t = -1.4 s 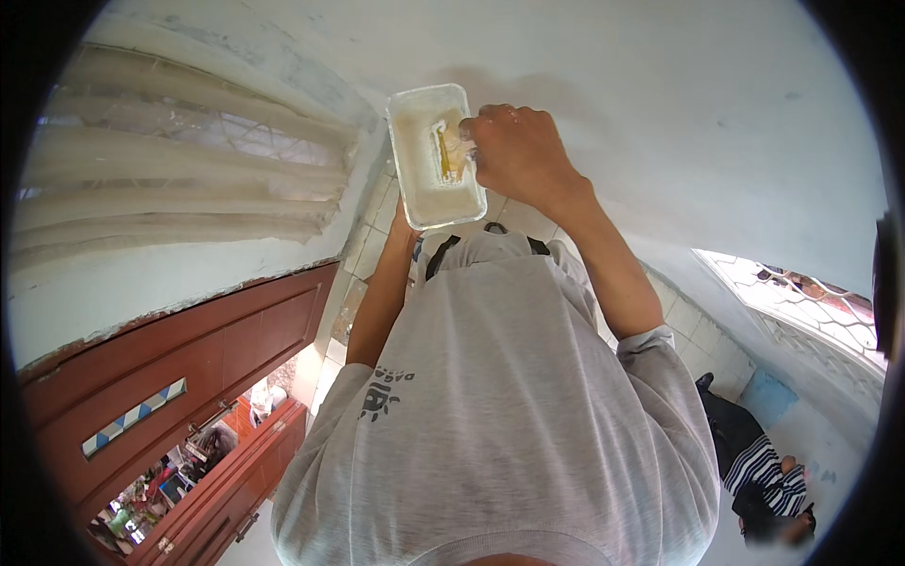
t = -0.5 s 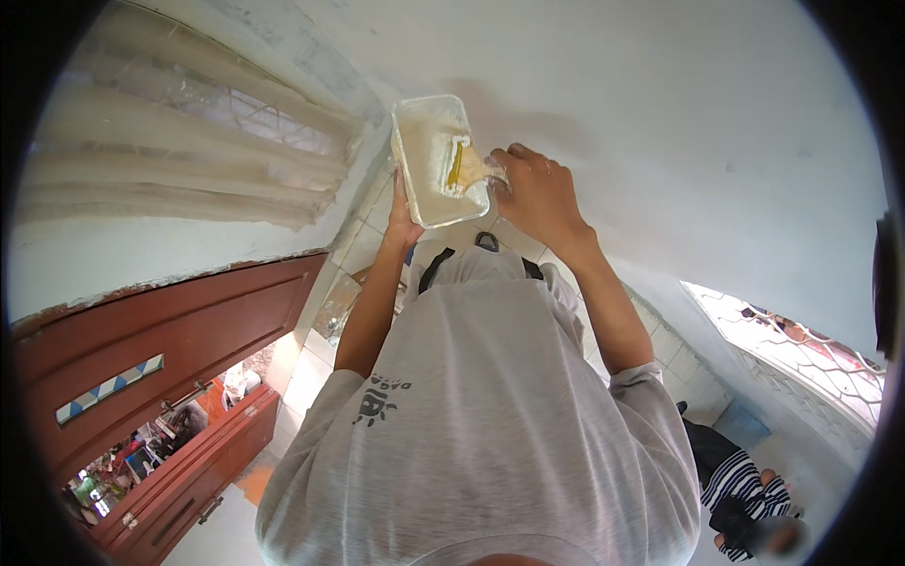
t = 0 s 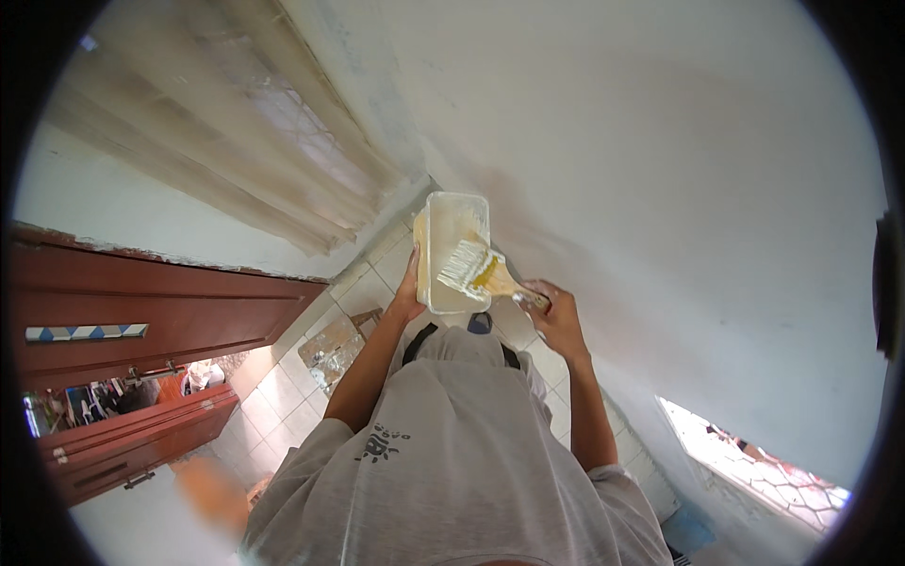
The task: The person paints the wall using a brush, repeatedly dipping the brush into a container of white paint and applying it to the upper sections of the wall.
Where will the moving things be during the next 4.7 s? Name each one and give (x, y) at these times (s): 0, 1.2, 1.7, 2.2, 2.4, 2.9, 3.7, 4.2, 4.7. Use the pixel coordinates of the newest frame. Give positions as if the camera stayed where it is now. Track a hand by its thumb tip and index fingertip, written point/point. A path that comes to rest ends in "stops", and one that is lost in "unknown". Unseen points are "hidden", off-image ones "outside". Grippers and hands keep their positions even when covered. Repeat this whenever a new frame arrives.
clear plastic paint container: (455, 252) (420, 150) (409, 157) (405, 149) (411, 152) (405, 150) (403, 155) (403, 170) (396, 195)
wooden-handled paintbrush: (489, 277) outside outside outside hidden (477, 102) (494, 84) (410, 157) (390, 188)
left hand: (414, 246)/(439, 241) (375, 142)/(406, 139) (371, 158)/(395, 147) (364, 140)/(396, 138) (371, 143)/(404, 144) (366, 141)/(397, 138) (365, 147)/(396, 142) (362, 158)/(387, 156) (373, 185)/(401, 186)
right hand: (523, 303)/(523, 289) outside outside outside unknown

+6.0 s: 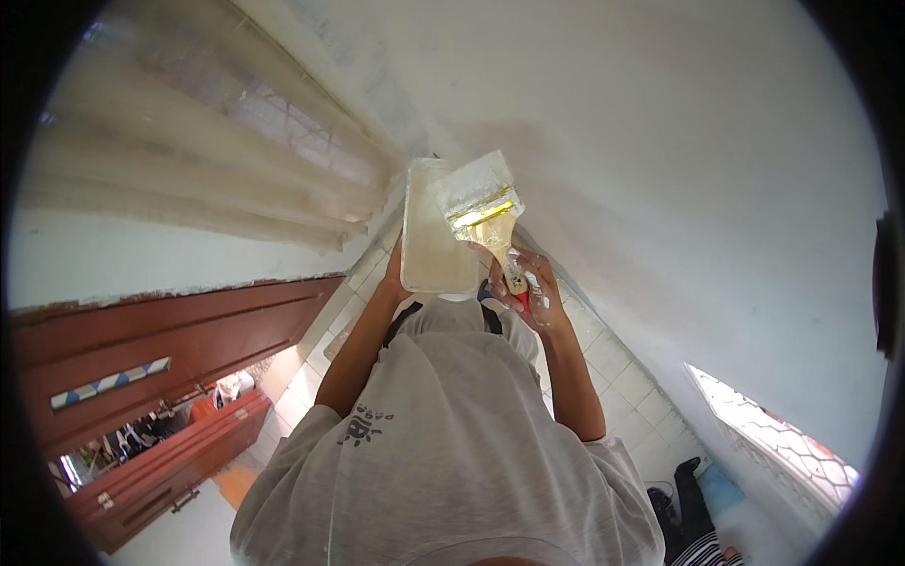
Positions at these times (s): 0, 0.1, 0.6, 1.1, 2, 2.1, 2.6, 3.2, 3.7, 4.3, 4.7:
clear plastic paint container: (440, 229) (434, 219) (415, 187) (388, 166) (387, 169) (386, 167) (386, 167) (395, 174) (381, 156) (379, 157) (371, 148)
wooden-handled paintbrush: (489, 225) (489, 218) (500, 134) hidden hidden hidden (494, 110) hidden outside outside outside
left hand: (414, 232)/(438, 226) (412, 228)/(435, 222) (375, 174)/(406, 169) (350, 159)/(383, 156) (355, 157)/(386, 157) (353, 157)/(382, 155) (349, 160)/(373, 157) (367, 168)/(391, 168) (349, 150)/(376, 147) (347, 151)/(374, 149) (342, 142)/(370, 140)
right hand: (518, 249)/(482, 254) (518, 250)/(490, 265) (488, 177)/(496, 146) unknown

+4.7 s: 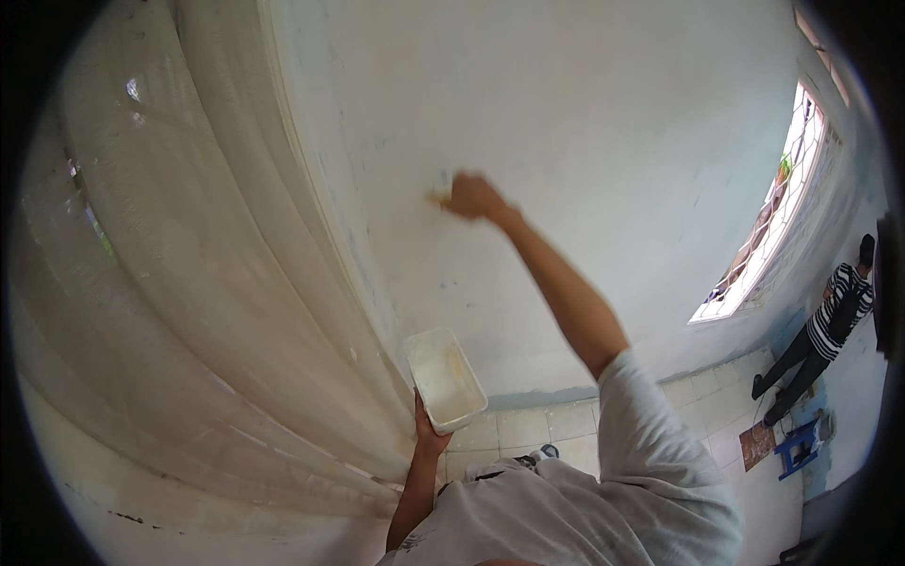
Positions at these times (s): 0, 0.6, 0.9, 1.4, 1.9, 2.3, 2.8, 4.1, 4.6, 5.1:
clear plastic paint container: (445, 381) (453, 386) (455, 387) (462, 397) (461, 398) (486, 385) (467, 392) (493, 367) (493, 364) (498, 354)
wooden-handled paintbrush: (441, 200) (428, 171) (427, 228) (405, 64) (487, 247) (496, 261) (507, 278) hidden (532, 273) hidden
left hand: (419, 391)/(438, 377) (424, 397)/(445, 384) (423, 399)/(443, 385) (433, 411)/(446, 394) (433, 410)/(450, 396) (452, 398)/(469, 383) (434, 405)/(450, 392) (469, 376)/(486, 364) (471, 373)/(482, 361) (473, 362)/(487, 349)
right hand: (434, 199)/(455, 184) (427, 208)/(432, 181) (418, 230)/(442, 229) (399, 100)/(407, 85) (481, 246)/(503, 237) outside (511, 288)/(519, 278) outside (545, 269)/(552, 261) outside

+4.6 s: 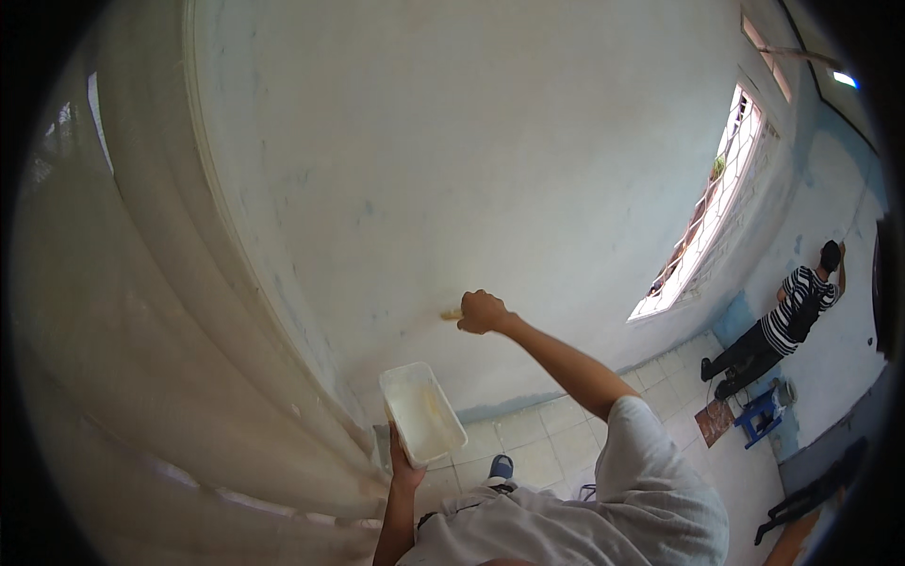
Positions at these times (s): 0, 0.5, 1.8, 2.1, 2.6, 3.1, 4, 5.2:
clear plastic paint container: (423, 415) (426, 406) (428, 407) (417, 404) (430, 405) (426, 426) (447, 427) (429, 411)
wooden-handled paintbrush: (452, 314) hidden (446, 229) (464, 265) (493, 84) (477, 303) (492, 321) (484, 169)
left hand: (400, 428)/(410, 413) (400, 419)/(413, 401) (397, 419)/(413, 406) (393, 415)/(409, 402) (412, 416)/(427, 402) (401, 442)/(413, 426) (425, 450)/(435, 431) (401, 424)/(416, 410)
right hand: (466, 309)/(473, 299) outside (448, 269)/(450, 235) (472, 268)/(478, 260) (503, 114)/(510, 93) (494, 326)/(499, 294) (506, 327)/(507, 308) (485, 166)/(499, 170)

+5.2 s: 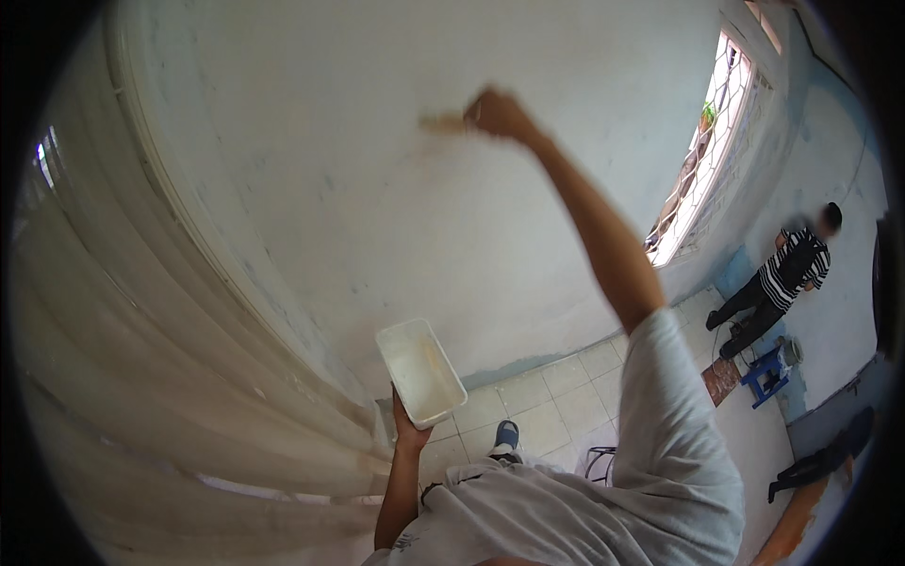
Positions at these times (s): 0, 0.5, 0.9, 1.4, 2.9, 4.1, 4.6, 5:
clear plastic paint container: (421, 372) (418, 401) (408, 402) (409, 416) (407, 384) (404, 405) (393, 427) (405, 447)
wooden-handled paintbrush: (451, 125) (445, 144) (436, 210) (439, 210) (422, 12) (422, 72) (435, 370) (488, 411)
left hand: (394, 387)/(409, 372) (395, 418)/(406, 402) (384, 418)/(398, 401) (384, 435)/(396, 418) (380, 395)/(398, 379) (384, 423)/(395, 407) (362, 447)/(369, 428) (368, 463)/(380, 444)
right hand: (451, 121)/(468, 124) (447, 187)/(449, 150) (457, 211)/(462, 206) (450, 250)/(448, 218) outside (431, 120)/(437, 85) (452, 392)/(447, 374) (529, 422)/(498, 409)

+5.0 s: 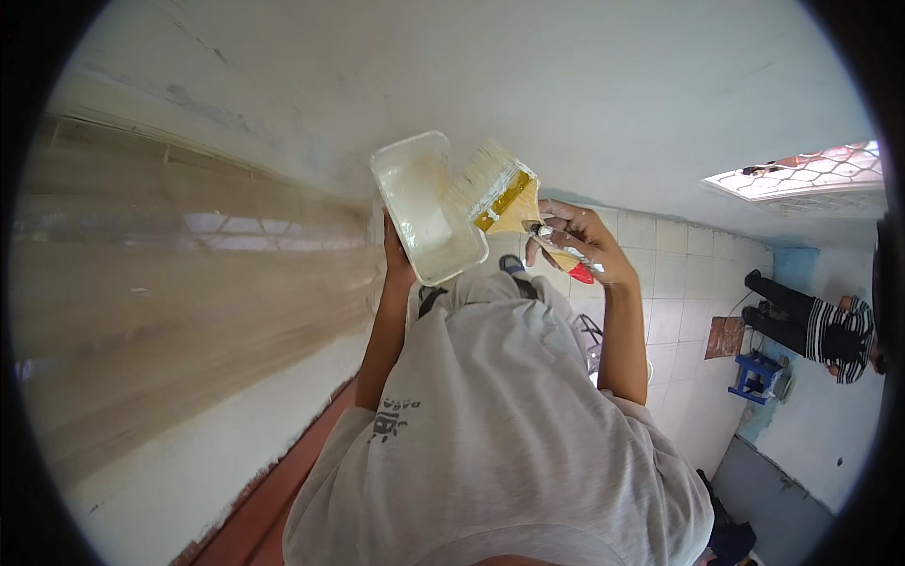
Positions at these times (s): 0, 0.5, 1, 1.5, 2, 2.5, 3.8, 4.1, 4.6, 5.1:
clear plastic paint container: (428, 208) hidden hidden hidden (512, 210) (528, 206) (521, 202) (513, 201) (509, 200) (500, 198)
wooden-handled paintbrush: (512, 207) (531, 226) (539, 214) (539, 239) (557, 196) (547, 223) (554, 217) (550, 203) (544, 217) (557, 206)
right hand: (545, 237)/(523, 209) (575, 264)/(552, 225) (584, 235)/(562, 211) (565, 239)/(556, 234) (582, 205)/(576, 198) (566, 214)/(556, 204) (564, 218)/(556, 207) (565, 210)/(557, 200) (566, 213)/(559, 204) (600, 204)/(583, 193)

